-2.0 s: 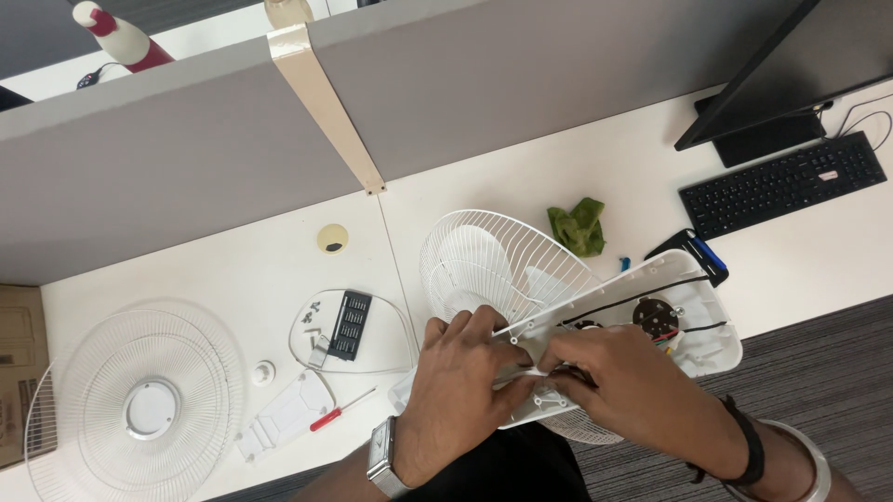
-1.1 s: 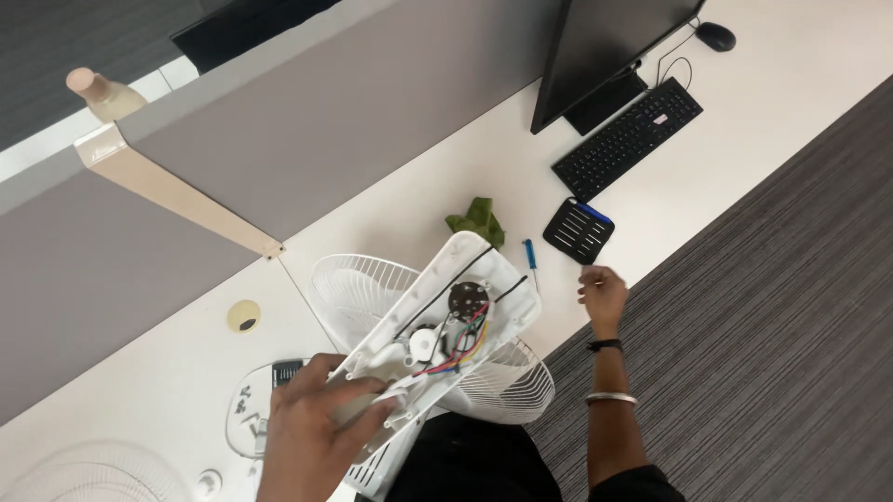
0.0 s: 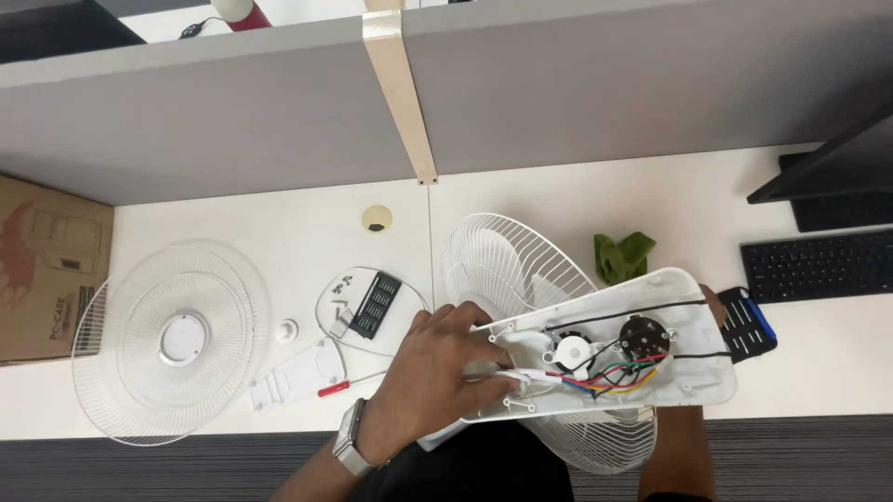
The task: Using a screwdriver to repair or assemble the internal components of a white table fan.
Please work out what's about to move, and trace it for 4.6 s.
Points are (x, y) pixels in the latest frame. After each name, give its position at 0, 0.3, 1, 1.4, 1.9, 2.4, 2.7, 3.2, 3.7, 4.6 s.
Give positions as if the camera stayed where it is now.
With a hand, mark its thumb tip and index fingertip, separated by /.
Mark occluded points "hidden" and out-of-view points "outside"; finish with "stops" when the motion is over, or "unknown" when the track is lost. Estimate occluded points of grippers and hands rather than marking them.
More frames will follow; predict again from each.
white table fan body: (565, 349) (556, 360) (529, 359) (530, 361) (532, 362) (535, 360) (535, 360) (538, 365) (536, 363) (542, 351)
left hand: (507, 390)/(504, 373) (513, 407)/(504, 385) (511, 414)/(508, 395) (510, 407)/(506, 394) (513, 406)/(505, 395) (515, 408)/(510, 393) (511, 407)/(511, 394) (519, 404)/(517, 392) (512, 399)/(516, 386) (509, 401)/(520, 378)
right hand: (678, 284)/(675, 280) outside/(889, 355) (539, 423)/(523, 417) (549, 427)/(529, 421) (544, 423)/(525, 416) (547, 418)/(533, 412) (542, 425)/(531, 418) (524, 423)/(532, 419) (532, 420)/(536, 418) (542, 412)/(546, 410)

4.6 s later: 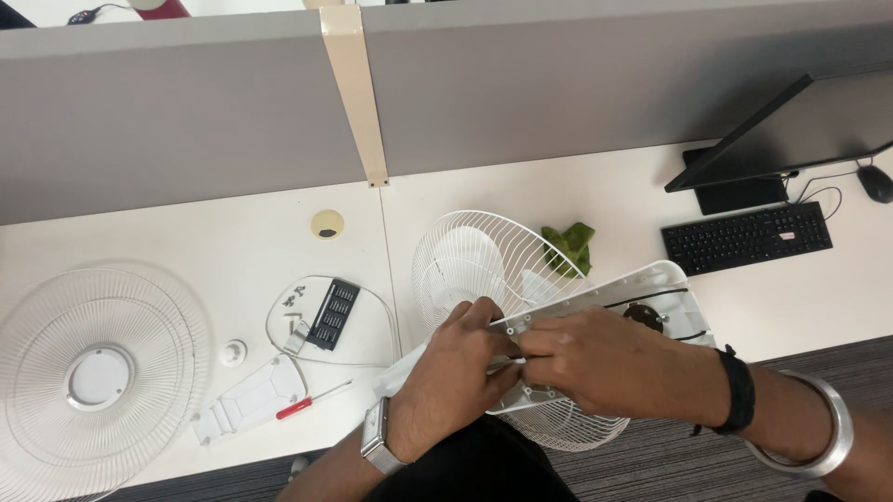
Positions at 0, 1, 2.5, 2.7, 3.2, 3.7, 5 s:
white table fan body: (537, 328) (541, 336) (535, 330) (534, 331) (540, 330) (540, 333) (557, 336)
right hand: (544, 384)/(547, 382) (546, 370)/(541, 371) (540, 389)/(548, 376) (542, 388)/(553, 387) (543, 380)/(550, 377) (542, 392)/(559, 388) (645, 295)/(651, 295)

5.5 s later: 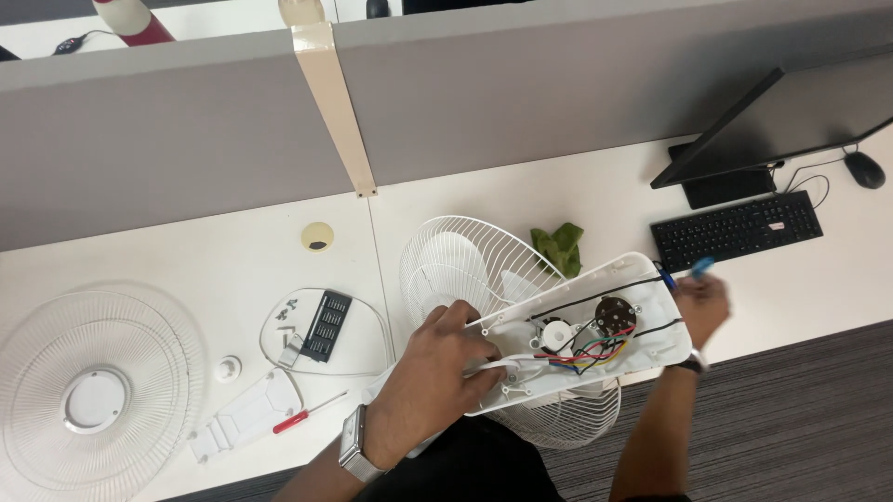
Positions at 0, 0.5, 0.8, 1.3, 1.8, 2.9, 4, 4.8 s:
blue-handled screwdriver: (699, 271) (727, 351) (589, 348) (574, 344) (573, 343) (545, 384) (546, 384) (552, 392)
right hand: (687, 281)/(699, 274) (753, 363)/(801, 297) (595, 352)/(652, 295) (581, 349)/(616, 295) (584, 349)/(622, 295) (543, 411)/(562, 378) (561, 433)/(570, 377) (574, 441)/(567, 425)

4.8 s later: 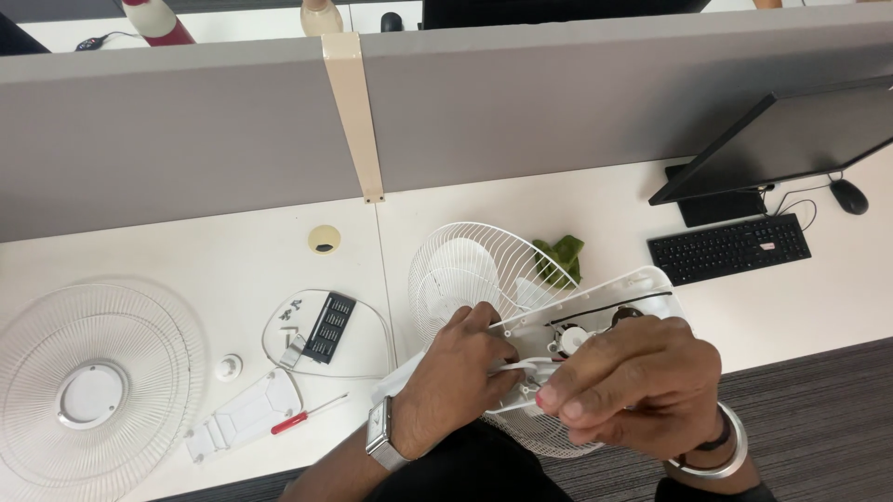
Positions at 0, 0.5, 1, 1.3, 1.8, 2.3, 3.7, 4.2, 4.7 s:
blue-handled screwdriver: (557, 389) (562, 394) hidden hidden hidden hidden (561, 373) (572, 372) hidden
right hand: (579, 431)/(573, 415) (569, 421)/(579, 398) (582, 434)/(575, 404) (559, 409)/(559, 370) (549, 414)/(567, 378) (546, 401)/(555, 354) (560, 396)/(575, 355) (565, 387)/(570, 354) (585, 388)/(561, 384)

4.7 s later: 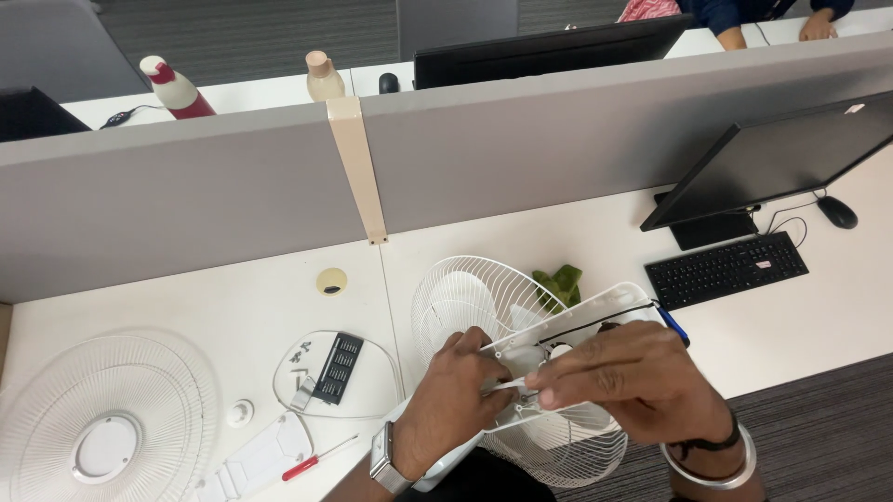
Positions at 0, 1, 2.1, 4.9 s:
white table fan body: (530, 365) (531, 367) (515, 374) (576, 356)
white fan base cover plate: (257, 460) (257, 460) (257, 460) (271, 437)
left hand: (506, 399)/(509, 383) (512, 400)/(511, 382) (500, 398)/(497, 381) (263, 478)/(254, 457)
right hand: (572, 401)/(546, 397) (549, 423)/(549, 390) (617, 381)/(622, 352) (694, 316)/(685, 285)

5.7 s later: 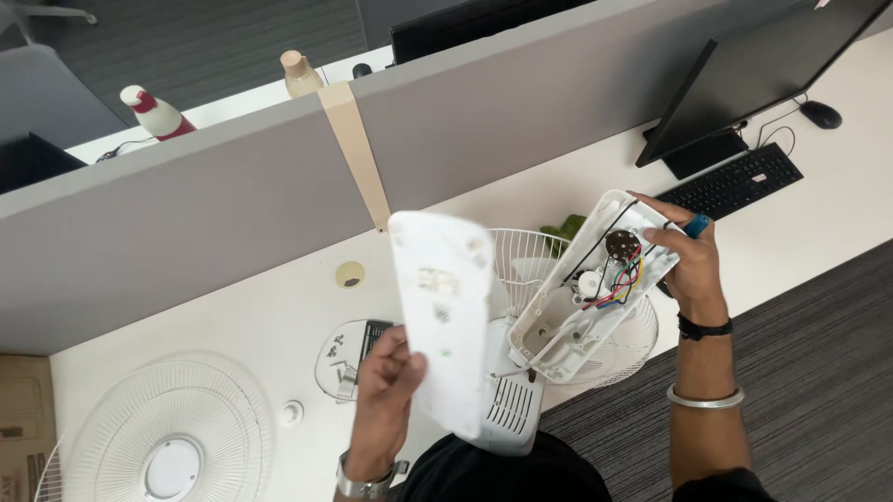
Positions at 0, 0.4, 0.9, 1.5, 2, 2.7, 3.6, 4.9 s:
white table fan body: (561, 318) (545, 327) (553, 320) (570, 325) (558, 326) (555, 325) (522, 317) (515, 310)
blue-handled screwdriver: (695, 226) (686, 225) (697, 237) (703, 245) (692, 247) (690, 248) (673, 267) (688, 269)
white fan base cover plate: (442, 318) (593, 281) (624, 274) (653, 254) (632, 282) (625, 287) (569, 292) (556, 272)
left hand: (421, 359)/(425, 334) (537, 299)/(541, 279) (591, 349)/(530, 261) (567, 340)/(526, 245) (577, 368)/(538, 274) (580, 372)/(536, 275) (513, 401)/(498, 359) (545, 405)/(485, 333)
right hand: (650, 238)/(634, 198) (657, 217)/(631, 206) (678, 212)/(630, 207) (704, 224)/(633, 219) (683, 222)/(623, 217) (677, 233)/(622, 218) (638, 257)/(631, 212) (648, 254)/(645, 226)

